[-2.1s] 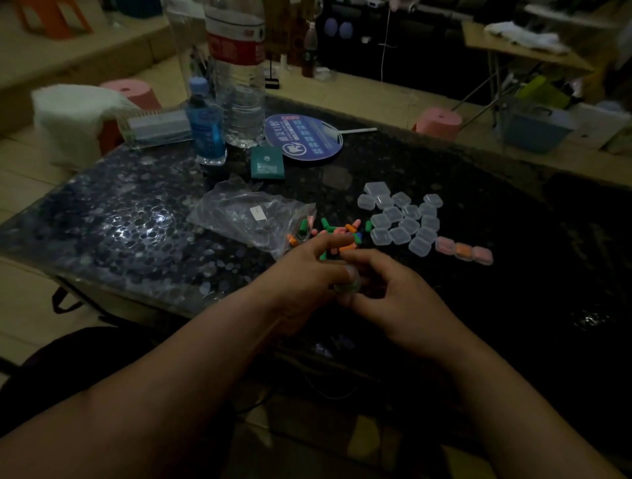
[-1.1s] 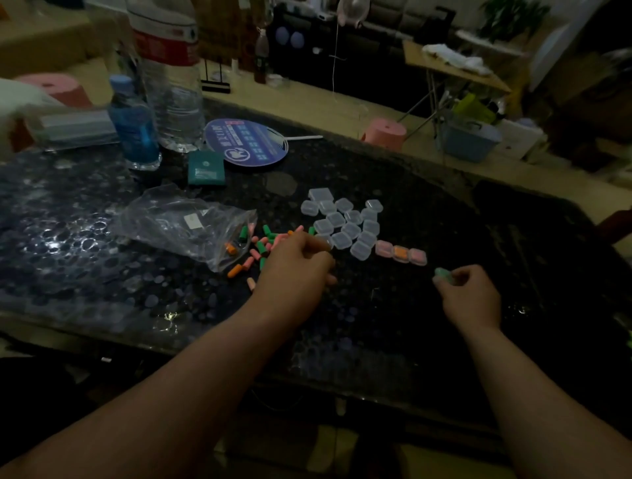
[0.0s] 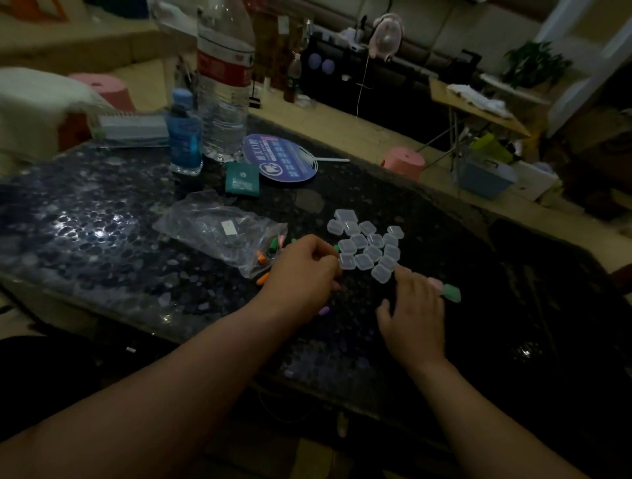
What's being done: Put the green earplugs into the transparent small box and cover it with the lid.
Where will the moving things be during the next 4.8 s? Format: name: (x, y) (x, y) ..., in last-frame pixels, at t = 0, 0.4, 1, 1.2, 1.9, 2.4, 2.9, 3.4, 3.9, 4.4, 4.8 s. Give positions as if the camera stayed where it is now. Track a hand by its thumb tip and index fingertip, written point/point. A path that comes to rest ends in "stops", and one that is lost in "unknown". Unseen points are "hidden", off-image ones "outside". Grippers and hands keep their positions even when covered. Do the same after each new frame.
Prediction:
small transparent box: (381, 274) (374, 287) (381, 307) (382, 316) (364, 324) (364, 321) (368, 325) (344, 321) (278, 308) (251, 288) (259, 288)
left hand: (328, 263)/(339, 260) (327, 259)/(332, 250) (353, 297)/(357, 299) (384, 319)/(368, 318) (368, 333)/(352, 324) (363, 332)/(372, 315) (359, 330)/(365, 313) (343, 344)/(348, 341) (289, 302)/(298, 304) (264, 277)/(276, 280) (255, 258)/(279, 277)
right hand: (386, 307)/(398, 271) (372, 302)/(378, 290) (373, 308)/(382, 298) (369, 328)/(377, 311) (365, 317)/(361, 313) (361, 317)/(368, 321) (371, 322)/(370, 321) (352, 308)/(350, 312) (314, 278)/(306, 267) (303, 263)/(302, 262) (313, 255)/(312, 253)

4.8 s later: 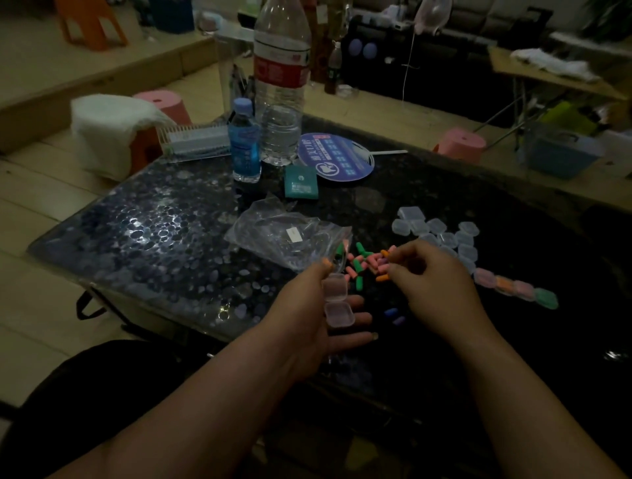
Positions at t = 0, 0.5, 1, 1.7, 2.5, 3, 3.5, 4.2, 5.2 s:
small transparent box: (338, 302) (352, 306) (337, 301) (319, 294) (331, 297) (360, 303) (360, 303) (365, 304) (387, 304)
pink earplug: (384, 268) (350, 314) (336, 308) (323, 302) (333, 301) (354, 304) (355, 302) (360, 302) hidden
pink earplug: hidden hidden hidden hidden (367, 267) (360, 309) (356, 314) (359, 309) hidden
left hand: (329, 270)/(353, 288) (338, 264)/(370, 286) (328, 260)/(359, 285) (306, 254)/(341, 282) (321, 260)/(352, 286) (346, 255)/(377, 275) (348, 251)/(384, 277) (350, 259)/(382, 286) (388, 295)/(399, 292)
right hand: (388, 263)/(388, 261) (353, 316)/(359, 315) (382, 277)/(377, 285) (355, 269)/(349, 265) (370, 267)/(372, 269) (369, 314)/(369, 311) (364, 316)/(362, 305) (361, 321)/(365, 280) (378, 310)/(379, 285)

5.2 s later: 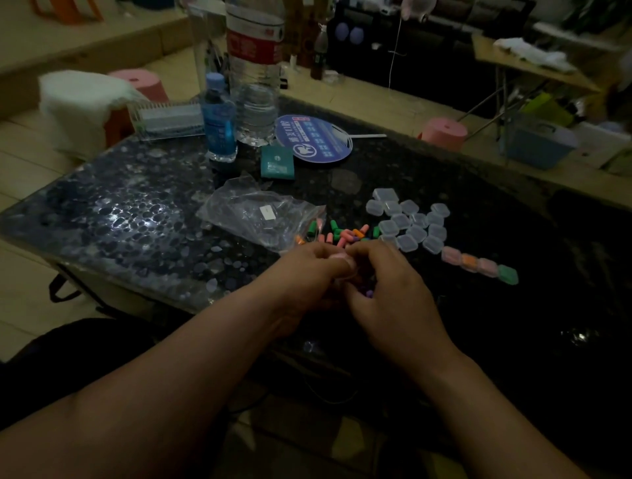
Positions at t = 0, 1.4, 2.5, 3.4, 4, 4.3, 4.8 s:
small transparent box: (343, 269) (451, 267) stops
small transparent box: (388, 242) (388, 242) (401, 270) (386, 272) (379, 278) stops
left hand: (353, 266)/(364, 264) (363, 242)/(367, 252) (352, 247)/(358, 252) (382, 274)/(374, 268) (381, 290)/(379, 267) (382, 292)/(381, 275) (378, 282)/(377, 270)
right hand: (342, 281)/(343, 257) (439, 260)/(461, 265) (397, 268)/(399, 264) (384, 267)/(378, 264) (375, 275)/(376, 273) stops

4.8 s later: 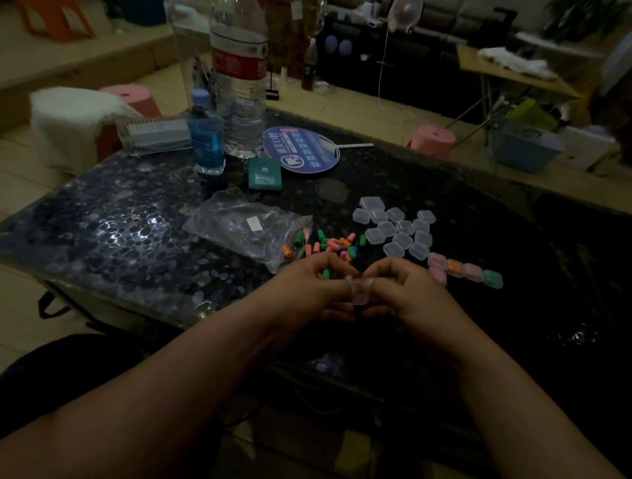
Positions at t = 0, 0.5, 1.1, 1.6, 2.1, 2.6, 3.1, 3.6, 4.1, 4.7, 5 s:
small transparent box: (357, 290) (350, 300) (283, 276) (276, 282) (291, 291) (288, 293) (266, 283) (262, 282) (306, 290) (319, 292) (324, 295)
green earplug: (326, 274) (326, 274) (326, 274) (327, 269) (306, 294) (293, 292) (280, 289) (278, 289) (313, 292) (323, 294) (327, 297)
green earplug: hidden (316, 261) (316, 261) (316, 261) (316, 261) (316, 261) (316, 261) (319, 255) (317, 295) (324, 302) (328, 304)
left hand: (360, 291)/(359, 279) (352, 325)/(360, 305) (288, 251)/(311, 265) (281, 263)/(306, 273) (297, 252)/(330, 270) (300, 250)/(331, 264) (272, 247)/(301, 271) (272, 246)/(300, 270) (307, 244)/(336, 263) (321, 247)/(353, 268) (325, 246)/(355, 270)
right hand: (356, 286)/(360, 282) (363, 276)/(355, 281) (340, 269)/(345, 272) (335, 273)/(335, 268) (319, 300)/(310, 292) (309, 298)/(307, 297) (326, 262)/(322, 256) (327, 256)/(327, 254) (329, 300)/(327, 295) (337, 293)/(335, 285) (321, 324)/(339, 250)

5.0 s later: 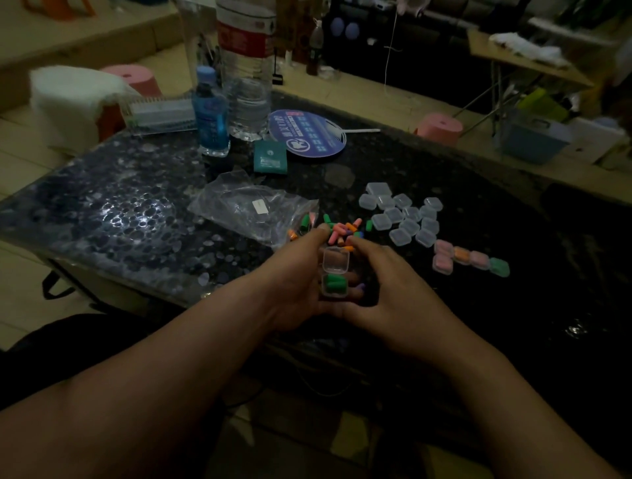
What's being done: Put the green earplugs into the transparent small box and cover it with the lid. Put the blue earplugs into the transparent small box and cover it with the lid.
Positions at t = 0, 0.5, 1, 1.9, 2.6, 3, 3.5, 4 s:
small transparent box: (335, 274) (341, 270) (337, 276) (406, 272) (471, 276) (469, 272) stops
left hand: (333, 228)/(363, 254) (340, 261)/(359, 263) (336, 271)/(363, 261) (391, 264)/(402, 259) (392, 243)/(399, 255) (385, 241)/(393, 253) (348, 212)/(367, 234) (334, 216)/(348, 221)
right hand: (329, 306)/(347, 232) (346, 289)/(350, 267) (347, 290)/(346, 274) (395, 273)/(410, 274) (459, 279)/(474, 280) (463, 280)/(472, 275) (468, 266)/(473, 261) (405, 245)/(412, 235)

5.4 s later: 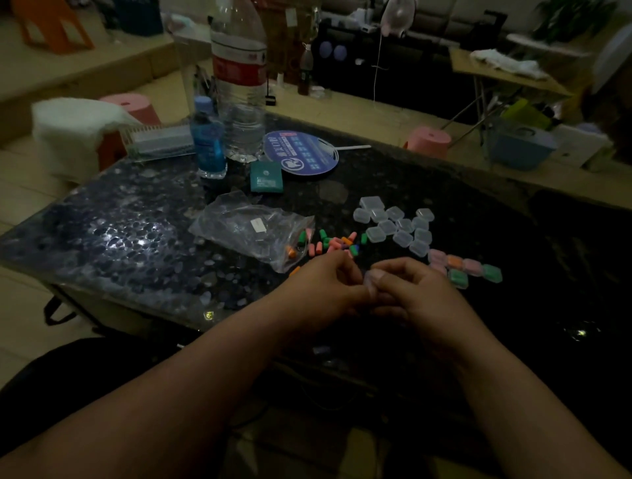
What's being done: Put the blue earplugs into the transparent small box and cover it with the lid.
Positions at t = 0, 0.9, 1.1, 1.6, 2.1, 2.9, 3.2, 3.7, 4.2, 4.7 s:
small transparent box: (370, 281) (376, 286) (375, 287) (375, 287) (376, 288) (284, 264) (289, 278) (297, 275) (292, 279) (313, 280)
green earplug: (354, 250) (354, 250) (354, 250) (354, 250) (354, 250) (354, 250) (354, 250) (353, 248) (364, 246) (313, 282)
left hand: (379, 289)/(363, 284) (376, 297)/(382, 278) (374, 297)/(379, 283) (372, 297)/(377, 283) (361, 288)/(369, 274) (274, 234)/(308, 260) (279, 252)/(306, 265) (285, 252)/(312, 263) (283, 257)/(307, 269) (306, 261)/(331, 266)
right hand: (373, 274)/(369, 272) (375, 281)/(380, 286) (373, 283)/(379, 290) (372, 282)/(376, 286) (395, 280)/(386, 280) (383, 246)/(373, 250) (377, 250)/(370, 251) (355, 249)/(361, 249) (371, 248)/(372, 243) (325, 287)/(318, 282)

